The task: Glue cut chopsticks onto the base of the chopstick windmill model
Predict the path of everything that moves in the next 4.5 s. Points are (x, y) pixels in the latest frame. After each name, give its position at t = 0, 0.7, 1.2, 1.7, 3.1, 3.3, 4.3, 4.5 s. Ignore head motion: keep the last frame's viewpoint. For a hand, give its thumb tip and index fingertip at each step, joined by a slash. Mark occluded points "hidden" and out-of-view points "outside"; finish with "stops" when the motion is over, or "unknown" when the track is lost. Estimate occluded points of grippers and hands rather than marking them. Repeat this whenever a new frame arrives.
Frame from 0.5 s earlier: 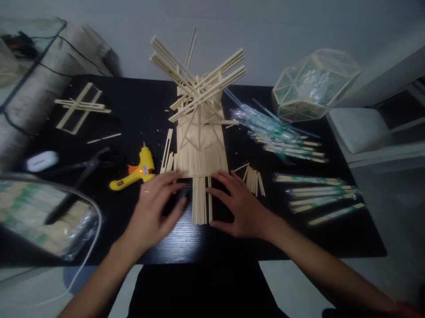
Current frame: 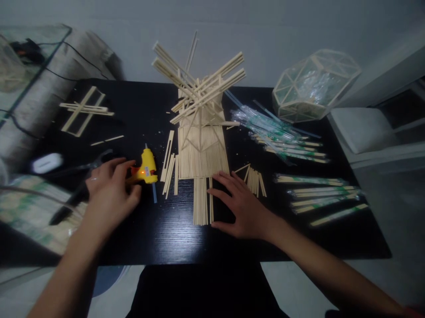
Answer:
yellow hot glue gun: (142, 171) (142, 171) (159, 184) (183, 192) (185, 186) (185, 186) (187, 188) (187, 191)
left hand: (137, 179)/(133, 163) (142, 179)/(137, 168) (162, 194)/(160, 182) (184, 199)/(181, 203) (188, 193)/(180, 199) (188, 193)/(181, 199) (188, 197)/(183, 198) (187, 200)/(182, 202)

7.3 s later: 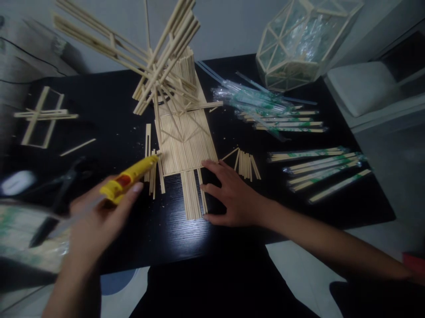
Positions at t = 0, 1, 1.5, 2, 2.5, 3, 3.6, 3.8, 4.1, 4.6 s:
yellow hot glue gun: (126, 180) (126, 164) (121, 173) stops
row of cut chopsticks: (191, 195) (191, 195) (194, 200) stops
left hand: (139, 188)/(133, 185) (146, 187)/(146, 177) (203, 210)/(204, 186) (203, 211)/(204, 185) (201, 212)/(202, 182) (203, 212)/(205, 182) stops
right hand: (206, 216)/(202, 193) (206, 216)/(201, 191) (205, 217)/(200, 190) (204, 223)/(199, 186) (209, 213)/(201, 182) stops

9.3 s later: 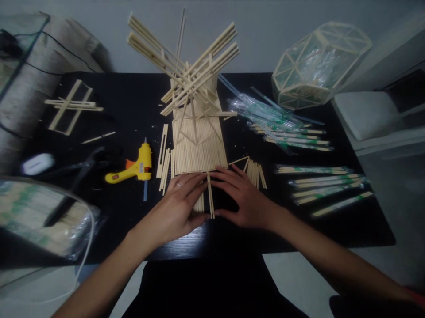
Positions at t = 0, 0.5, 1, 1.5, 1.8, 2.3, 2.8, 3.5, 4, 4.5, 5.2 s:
left hand: (209, 211)/(214, 183) (199, 210)/(204, 182) (202, 214)/(206, 185) (204, 215)/(208, 184) (204, 215)/(210, 188) (207, 207)/(208, 189) stops

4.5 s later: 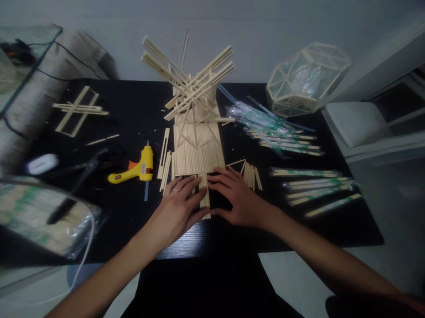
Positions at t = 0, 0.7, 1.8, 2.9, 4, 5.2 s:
left hand: (207, 207)/(209, 190) (205, 207)/(209, 190) (205, 206)/(208, 191) (205, 207)/(208, 190) (206, 207)/(208, 190) (192, 195)/(196, 196)
right hand: (209, 212)/(204, 188) (210, 212)/(204, 188) (210, 211)/(203, 188) (209, 211)/(204, 188) (210, 211)/(205, 189) (214, 207)/(206, 206)

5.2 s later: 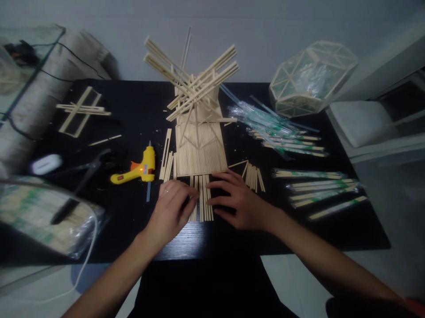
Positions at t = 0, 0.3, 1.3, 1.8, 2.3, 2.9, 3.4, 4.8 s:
short cut chopstick: (210, 198) (213, 201) (216, 195) (213, 205) (210, 190) (208, 185) (206, 190) (209, 201)
row of cut chopsticks: (201, 199) (202, 199) (199, 185) (199, 184) stops
left hand: (194, 196)/(198, 197) (196, 197)/(197, 200) (213, 220)/(222, 213) (216, 223)/(221, 207) (201, 201)/(202, 192) (205, 184)/(203, 184) (209, 188)/(207, 188) (210, 200)/(208, 197)
right hand: (216, 208)/(208, 207) (214, 212)/(209, 210) (225, 186)/(215, 185) (222, 189)/(217, 188) (230, 186)/(227, 186) (208, 191)/(207, 199) (208, 194)/(206, 205) (210, 201)/(213, 213)

